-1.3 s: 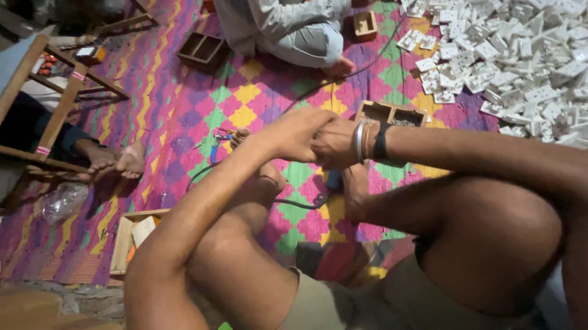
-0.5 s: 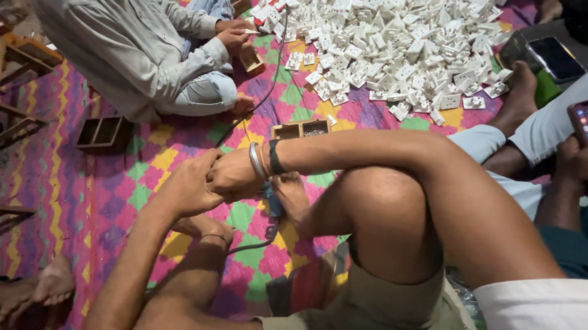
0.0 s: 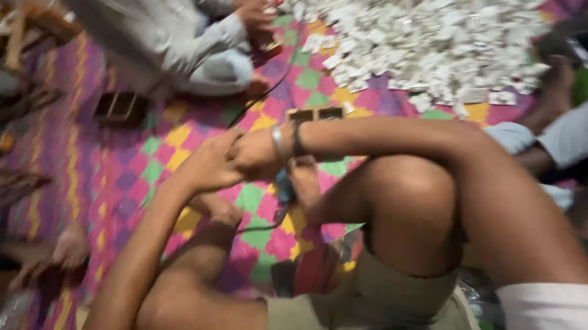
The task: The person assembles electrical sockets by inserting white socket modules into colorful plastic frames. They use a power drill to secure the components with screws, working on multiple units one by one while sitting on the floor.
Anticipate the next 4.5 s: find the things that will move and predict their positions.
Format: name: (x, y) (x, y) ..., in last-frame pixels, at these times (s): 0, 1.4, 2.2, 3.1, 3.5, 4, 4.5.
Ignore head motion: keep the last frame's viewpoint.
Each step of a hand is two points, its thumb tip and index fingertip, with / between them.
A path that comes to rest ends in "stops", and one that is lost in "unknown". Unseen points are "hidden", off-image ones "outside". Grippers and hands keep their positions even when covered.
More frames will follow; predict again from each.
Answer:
green-faced wooden switch box: hidden hidden (236, 220) (242, 237) (236, 232) (230, 228) (235, 231)
left hand: (252, 171)/(249, 137) (188, 257)/(180, 248) (174, 245)/(165, 233) (253, 264)/(236, 219) (242, 261)/(231, 208) (247, 233)/(212, 214) (209, 245)/(209, 240)
right hand: (251, 177)/(247, 168) (286, 224)/(272, 213) (333, 236)/(327, 218) (336, 228)/(331, 208) (307, 250)/(296, 231) (297, 237)/(292, 226) (301, 234)/(297, 222)

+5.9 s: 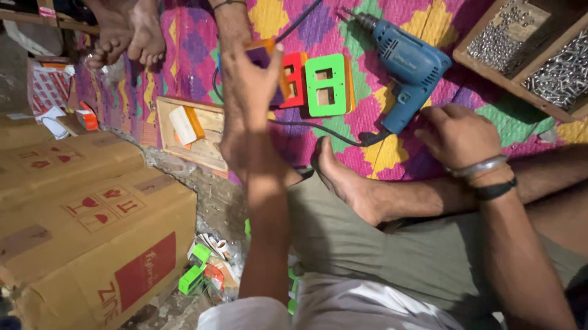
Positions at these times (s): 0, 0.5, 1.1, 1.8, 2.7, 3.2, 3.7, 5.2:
purple faceplate: (260, 66) (430, 130) (427, 128) (411, 121) (424, 122) (423, 133) (416, 138) (414, 124)
orange wooden box base: (274, 66) (452, 116) (449, 112) (447, 121) stops
white socket module: hidden hidden hidden hidden outside (412, 140) (402, 141) (404, 131)
left hand: (277, 50)/(242, 40) (419, 144)/(378, 83) (425, 164)/(414, 98) (413, 148)/(400, 91) (422, 149)/(407, 102) (414, 162)/(408, 111) (378, 120)/(415, 102) (385, 120)/(411, 102)
right hand: (420, 133)/(426, 115) (431, 138)/(455, 100) (468, 102)/(438, 96) (501, 97)/(521, 83) outside (428, 135)/(452, 113) (465, 127)/(466, 122) (411, 148)/(411, 144)

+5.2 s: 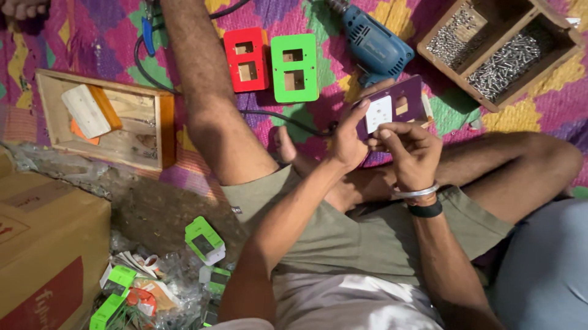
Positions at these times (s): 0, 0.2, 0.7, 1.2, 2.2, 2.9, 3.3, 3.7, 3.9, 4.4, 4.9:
purple faceplate: (393, 108) (389, 105) (386, 106) (394, 108) (394, 111) (390, 112) (418, 111) (394, 92) (375, 71) (371, 73) (377, 74)
white socket module: (379, 115) (376, 110) (374, 110) (380, 117) (380, 120) (376, 117) (407, 116) (383, 103) (366, 85) (363, 85) (369, 85)
left hand: (364, 103)/(384, 86) (362, 103)/(382, 84) (365, 96)/(382, 78) (370, 103)/(391, 91) (374, 109)/(395, 92) (366, 105)/(388, 90) (390, 149)/(399, 112) (374, 110)/(378, 92) (356, 98)/(357, 82) (354, 98)/(354, 84) (361, 98)/(360, 82)
right hand: (385, 132)/(384, 129) (387, 128)/(401, 132) (500, 68)/(504, 65) (395, 117)/(393, 110) (394, 119)/(395, 114) (390, 109)/(436, 86) (439, 95)/(445, 72) (478, 51)/(474, 49) (449, 45)/(461, 39) (445, 50)/(448, 42) (395, 95)/(402, 92)

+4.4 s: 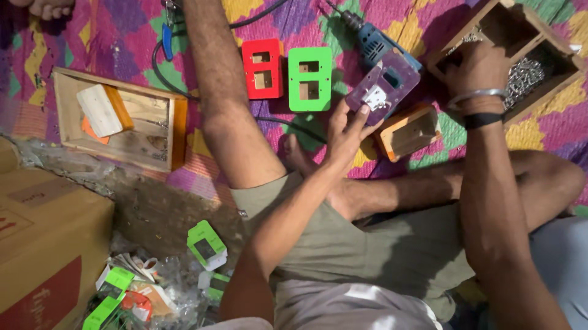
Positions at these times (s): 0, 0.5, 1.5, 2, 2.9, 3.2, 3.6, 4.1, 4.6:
purple faceplate: (383, 86) (390, 87) (392, 86) (388, 89) (385, 82) (386, 82) (388, 86) (402, 93) (404, 98)
white socket module: (375, 97) (381, 98) (383, 99) (380, 100) (377, 94) (379, 95) (381, 98) (396, 106) (393, 112)
left hand: (365, 109)/(366, 95) (372, 109)/(372, 94) (375, 111)/(375, 96) (372, 111)/(371, 98) (367, 106)/(367, 92) (368, 106)/(369, 92) (373, 104)/(374, 92) (384, 115)/(383, 98) (387, 119)/(386, 99)
right hand: (454, 68)/(457, 61) (406, 109)/(413, 106) (397, 105)/(401, 103) (391, 110)/(394, 106) (378, 130)/(391, 107) (422, 102)/(431, 93) (454, 58)/(455, 50) (414, 102)/(417, 97) (401, 108)/(405, 102)

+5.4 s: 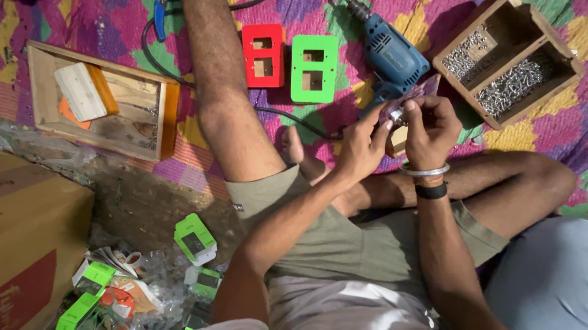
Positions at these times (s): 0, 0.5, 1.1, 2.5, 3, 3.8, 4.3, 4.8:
purple faceplate: (410, 97) (410, 103) (409, 103) (417, 109) (396, 98) (392, 91) (395, 90) (395, 87)
white socket module: (397, 116) (400, 116) (396, 118) (403, 125) (387, 106) (384, 101) stops
left hand: (389, 122)/(391, 101) (388, 122)/(391, 102) (388, 125)/(392, 103) (390, 130)/(400, 107) (379, 116)/(379, 95) (375, 107)/(377, 91) (376, 108)/(379, 96) (380, 111)/(381, 103)
right hand: (413, 101)/(417, 104) (425, 116)/(428, 110) (407, 119)/(410, 112) (414, 114)/(431, 112) (473, 69)/(479, 72) (472, 77)/(473, 73) (404, 110)/(404, 111) (403, 112)/(399, 114)

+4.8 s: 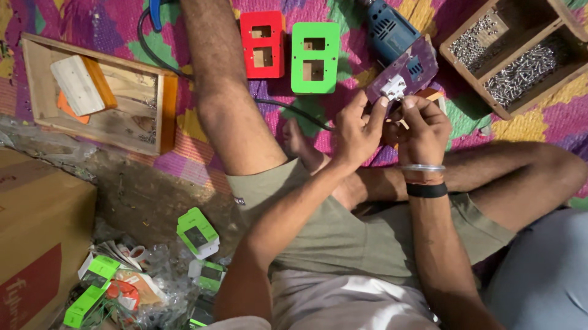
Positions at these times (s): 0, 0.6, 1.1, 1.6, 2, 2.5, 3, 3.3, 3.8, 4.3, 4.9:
purple faceplate: (401, 75) (396, 80) (389, 79) (400, 76) (407, 61) (404, 90) (416, 84) (423, 85) (421, 84) (419, 90) (449, 86)
white socket module: (393, 88) (388, 91) (381, 89) (389, 86) (394, 75) (390, 98) (402, 91) (413, 90) (413, 89) (412, 94) (434, 88)
left hand: (385, 100)/(386, 92) (379, 100)/(381, 90) (375, 97)/(377, 88) (377, 96)/(379, 85) (385, 91)/(389, 75) (402, 113)/(398, 55) (418, 104)/(417, 52) (427, 103)/(427, 51) (430, 107)/(432, 52) (426, 113)/(435, 58) (435, 109)/(448, 48)
right hand: (409, 102)/(404, 104) (401, 102)/(403, 104) (385, 121)/(397, 106) (386, 124)/(401, 102) (430, 101)/(426, 103) (513, 76)/(508, 64) outside outside outside outside outside

